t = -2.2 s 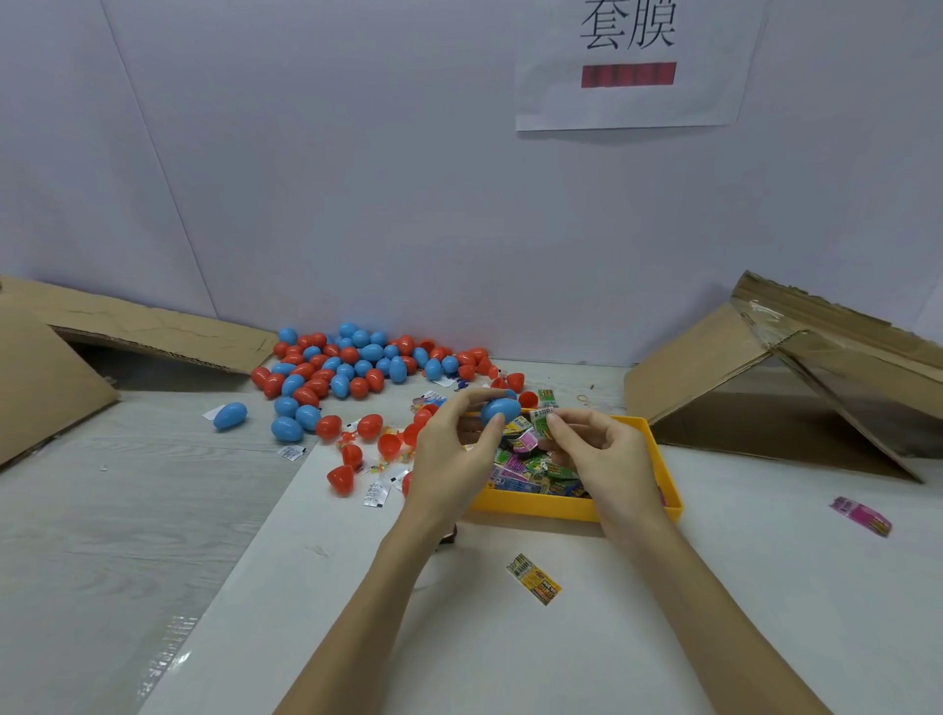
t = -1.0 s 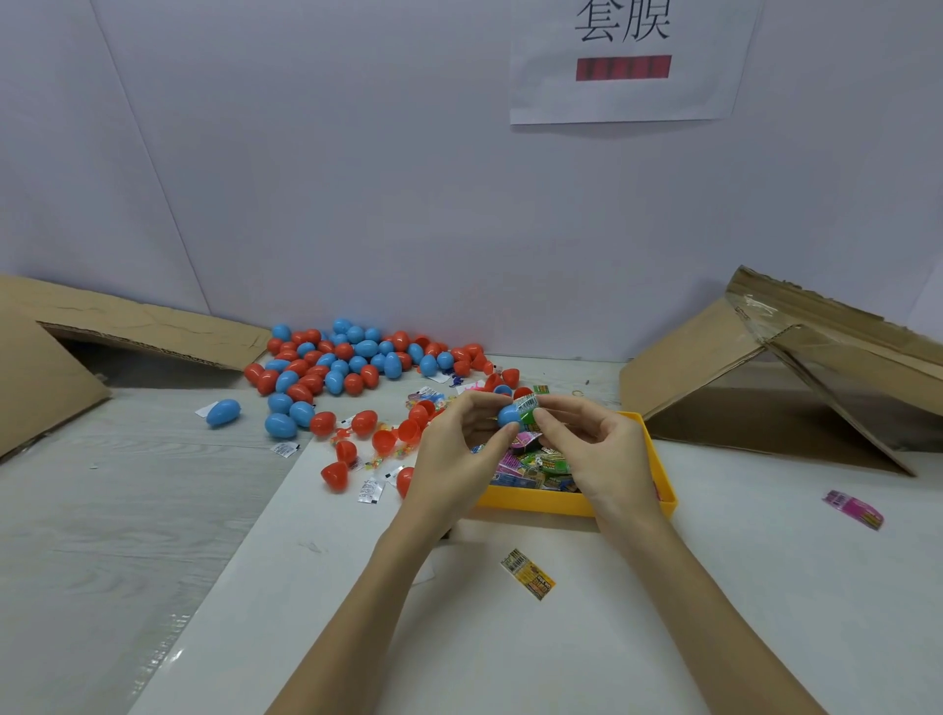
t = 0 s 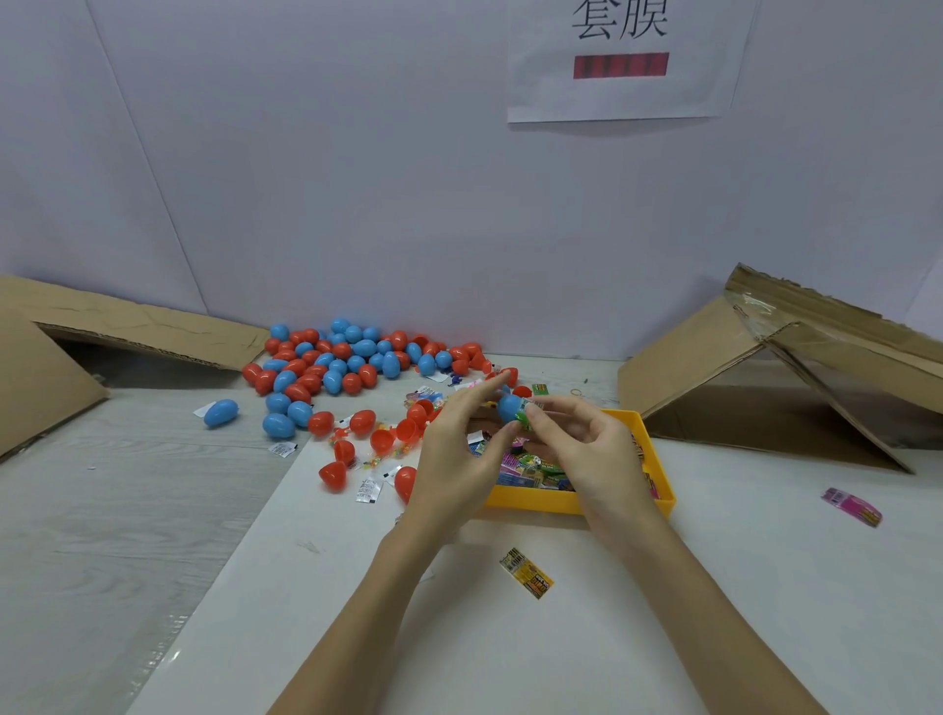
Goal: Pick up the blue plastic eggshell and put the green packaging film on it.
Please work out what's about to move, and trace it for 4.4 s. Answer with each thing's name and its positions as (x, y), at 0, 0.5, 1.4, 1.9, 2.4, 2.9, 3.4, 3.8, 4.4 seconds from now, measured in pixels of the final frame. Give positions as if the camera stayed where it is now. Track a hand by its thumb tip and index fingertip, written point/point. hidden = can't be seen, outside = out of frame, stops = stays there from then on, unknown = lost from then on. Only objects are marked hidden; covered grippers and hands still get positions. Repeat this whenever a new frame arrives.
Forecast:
blue plastic egg: (511, 408) (522, 399) (525, 409) (522, 399) (523, 403) (523, 407) (524, 408) (522, 406) (527, 420)
green packaging film: (523, 419) (527, 414) (528, 424) (540, 398) (544, 398) (542, 403) (542, 404) (535, 418) (527, 428)
left hand: (518, 424)/(511, 372) (511, 404)/(521, 369) (507, 405)/(526, 384) (516, 400)/(518, 376) (515, 401)/(520, 375) (513, 403)/(525, 382) (515, 402)/(528, 379) (531, 418)/(526, 368) (517, 408)/(527, 386)
right hand: (531, 407)/(528, 400) (536, 400)/(515, 399) (533, 407)/(521, 406) (535, 406)/(540, 383) (546, 401)/(555, 387) (545, 403)/(547, 392) (544, 401)/(543, 392) (534, 400)/(515, 406) (531, 402)/(513, 408)

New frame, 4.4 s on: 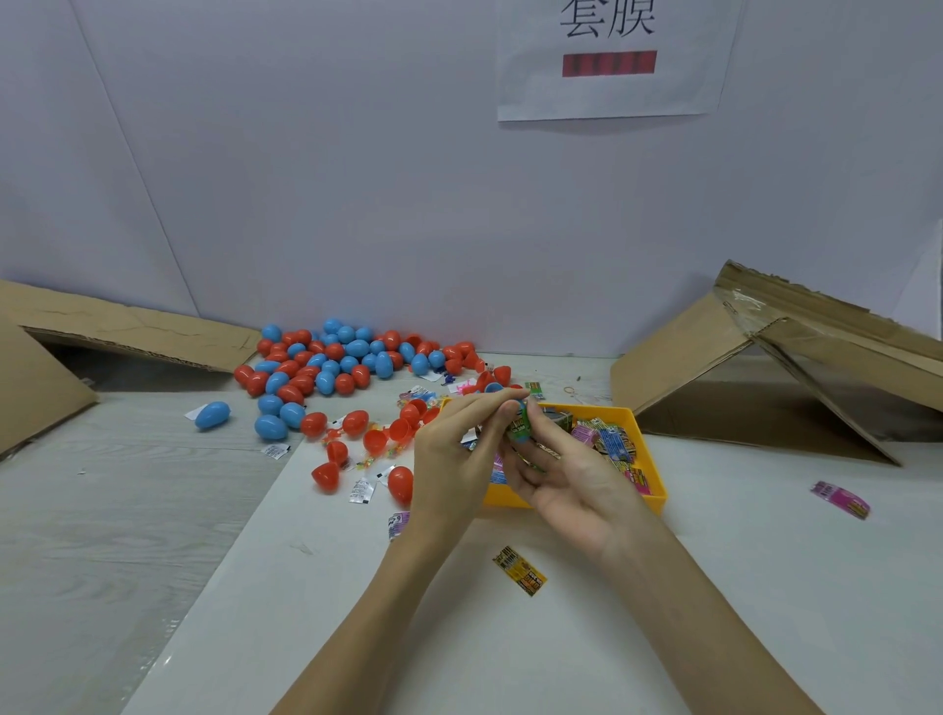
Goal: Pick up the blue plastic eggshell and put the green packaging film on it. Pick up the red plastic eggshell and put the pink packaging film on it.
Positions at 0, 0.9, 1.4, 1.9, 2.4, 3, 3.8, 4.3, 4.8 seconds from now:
blue plastic egg: (519, 419) (514, 413) (673, 302) hidden hidden hidden hidden hidden hidden
green packaging film: (519, 426) (514, 417) (676, 301) hidden hidden hidden hidden hidden hidden
red plastic egg: (355, 422) (355, 422) (355, 422) (355, 422) (413, 419) (498, 414) (502, 422) (449, 404) (455, 410)
left hand: (508, 406)/(519, 384) (500, 403)/(510, 381) (491, 426)/(496, 406) (501, 438)/(500, 421) (363, 415)/(370, 418) (512, 418)/(500, 392) (521, 434)/(508, 395) (454, 399)/(452, 389) (465, 402)/(457, 392)
right hand: (522, 401)/(505, 406) (519, 413)/(515, 397) (678, 316)/(653, 310) (554, 397)/(527, 396) (554, 401)/(525, 402) (521, 412)/(508, 387) (522, 406)/(515, 407) (499, 436)/(490, 432) (475, 449)/(468, 461)

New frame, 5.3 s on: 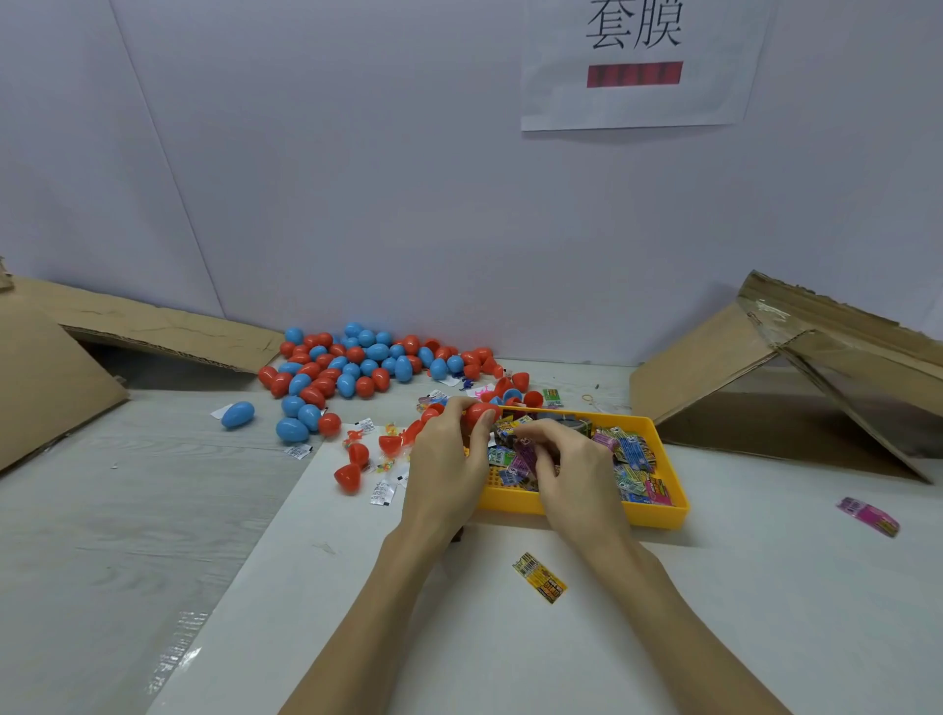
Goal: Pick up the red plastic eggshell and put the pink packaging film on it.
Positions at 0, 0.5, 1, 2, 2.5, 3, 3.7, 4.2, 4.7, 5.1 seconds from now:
red plastic egg: (479, 417) (481, 418) (481, 417) (534, 429) (527, 416) (506, 416) (492, 421) (520, 427) (542, 442) (522, 432)
pink packaging film: hidden (520, 446) (533, 436) (553, 432) (550, 418) (554, 409) (525, 435) (559, 427) stops
left hand: (490, 408)/(478, 395) (494, 411)/(479, 396) (494, 410)/(480, 396) (535, 419)/(539, 418) (521, 402)/(533, 409) (506, 409)/(510, 385) (516, 446)/(526, 430) (527, 428)/(518, 403) (550, 444)/(543, 427) (531, 432)/(525, 415)
right hand: (538, 438)/(517, 421) (516, 444)/(525, 440) (525, 430)/(538, 449) (559, 404)/(558, 436) (562, 396)/(541, 420) (553, 413)/(555, 406) (529, 442)/(521, 418) (564, 413)/(568, 420) (570, 406)/(568, 426) (566, 404)/(560, 415)

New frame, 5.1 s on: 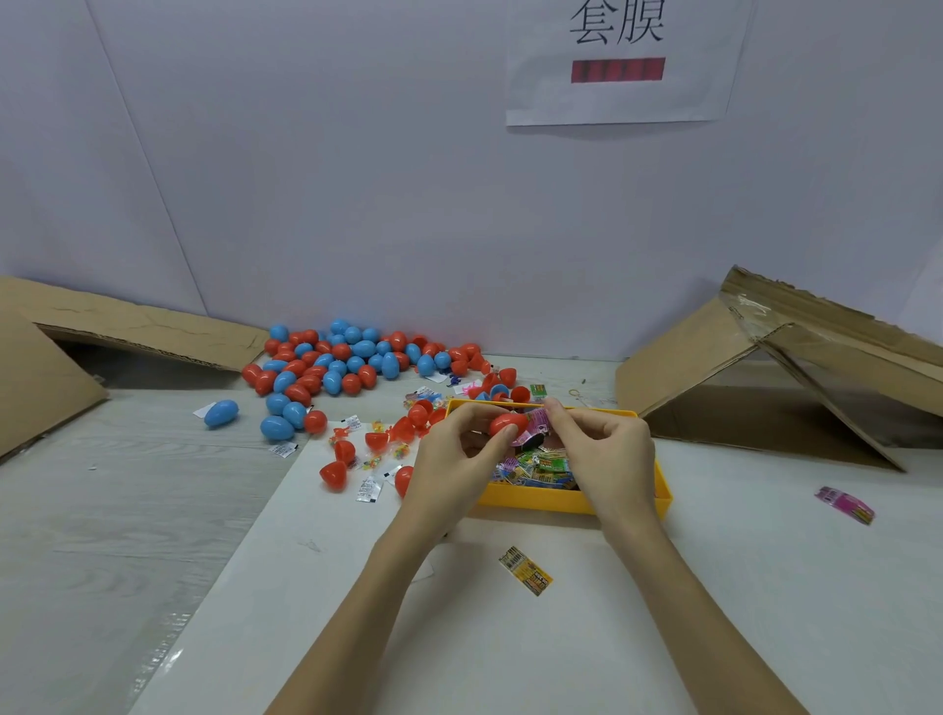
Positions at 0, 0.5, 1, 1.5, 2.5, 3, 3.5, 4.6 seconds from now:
red plastic egg: (507, 426) (505, 403) (503, 402) (499, 399) (502, 409) (505, 416) (499, 417) (505, 404)
pink packaging film: (538, 420) (529, 399) (527, 399) (521, 405) (522, 399) (523, 407) (521, 411) (520, 396)
left hand: (516, 426)/(511, 410) (509, 418)/(507, 374) (511, 408)/(506, 371) (507, 414)/(505, 379) (519, 432)/(489, 387) (523, 437)/(496, 394) (512, 435)/(504, 395) (505, 413)/(503, 378)
right hand: (551, 398)/(546, 410) (530, 409)/(531, 387) (529, 405)/(529, 382) (527, 409)/(522, 384) (521, 417)/(535, 360) (531, 416)/(523, 387) (537, 414)/(524, 396) (533, 406)/(530, 383)

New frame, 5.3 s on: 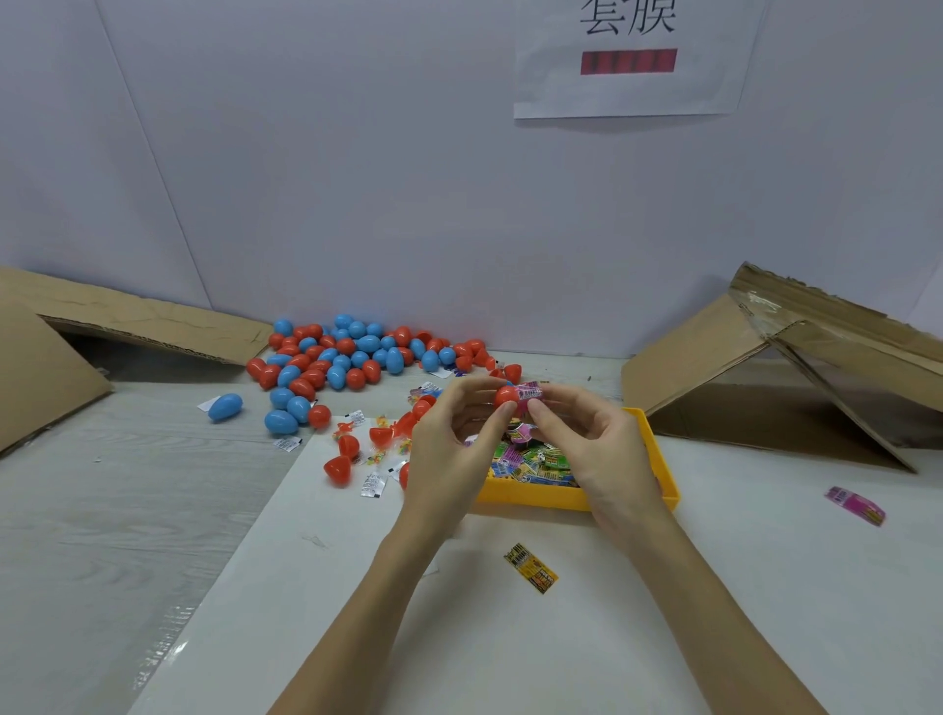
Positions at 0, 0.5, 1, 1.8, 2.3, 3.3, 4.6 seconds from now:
red plastic egg: (510, 398) (517, 398) (520, 399) (517, 412) (517, 417) hidden hidden
pink packaging film: (528, 397) (527, 412) (524, 418) (517, 413) (519, 417) hidden hidden
red plastic egg: (318, 416) (318, 416) (318, 416) (318, 416) (318, 416) (318, 416) (528, 405)
left hand: (512, 405)/(504, 379) (516, 410)/(516, 369) (514, 410)/(518, 373) (506, 397)/(523, 383) (511, 409)/(521, 383) (489, 438)/(487, 416) (521, 400)/(523, 378)
right hand: (534, 403)/(532, 386) (529, 402)/(509, 402) (525, 402)/(504, 404) (525, 410)/(509, 406) (528, 409)/(513, 412) (560, 403)/(538, 403) (535, 414)/(534, 368)

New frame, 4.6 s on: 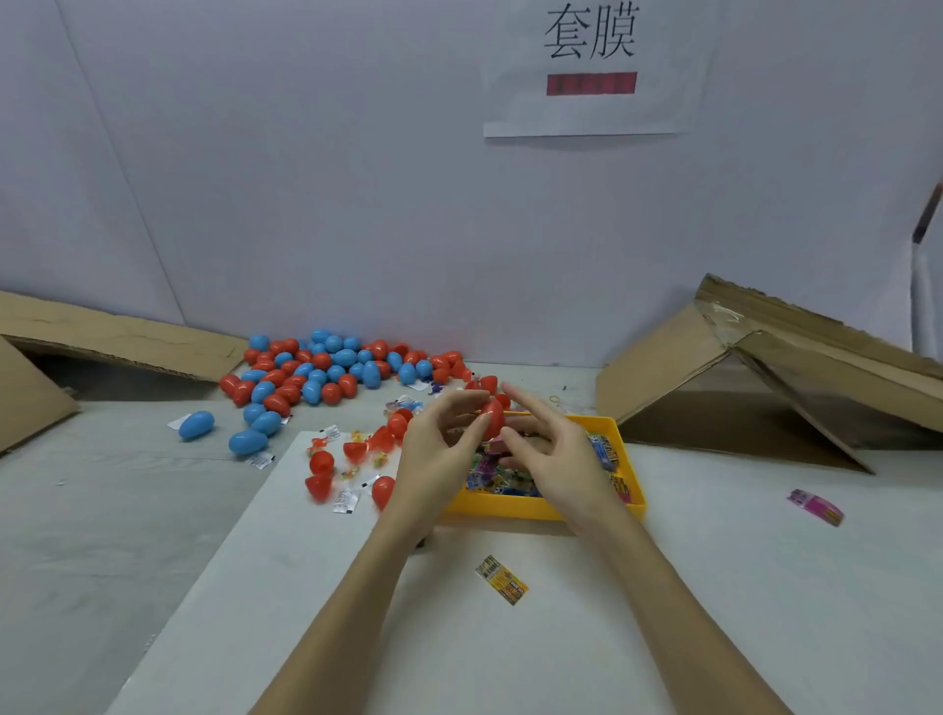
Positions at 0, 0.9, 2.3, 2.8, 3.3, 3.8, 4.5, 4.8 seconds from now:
red plastic egg: (492, 419) (499, 425) (434, 404) (448, 410) (462, 412) stops
left hand: (491, 413)/(493, 391) (486, 416)/(494, 398) (444, 396)/(445, 381) (471, 411)/(462, 385) (491, 450)/(482, 389) (494, 443)/(479, 388) (475, 448)/(485, 398) (478, 424)/(478, 388)
right hand: (505, 426)/(504, 380) (519, 405)/(508, 419) (469, 460)/(458, 456) (522, 429)/(509, 413) (524, 432)/(500, 415) (504, 431)/(496, 422) (489, 441)/(482, 428) (502, 434)/(502, 431)

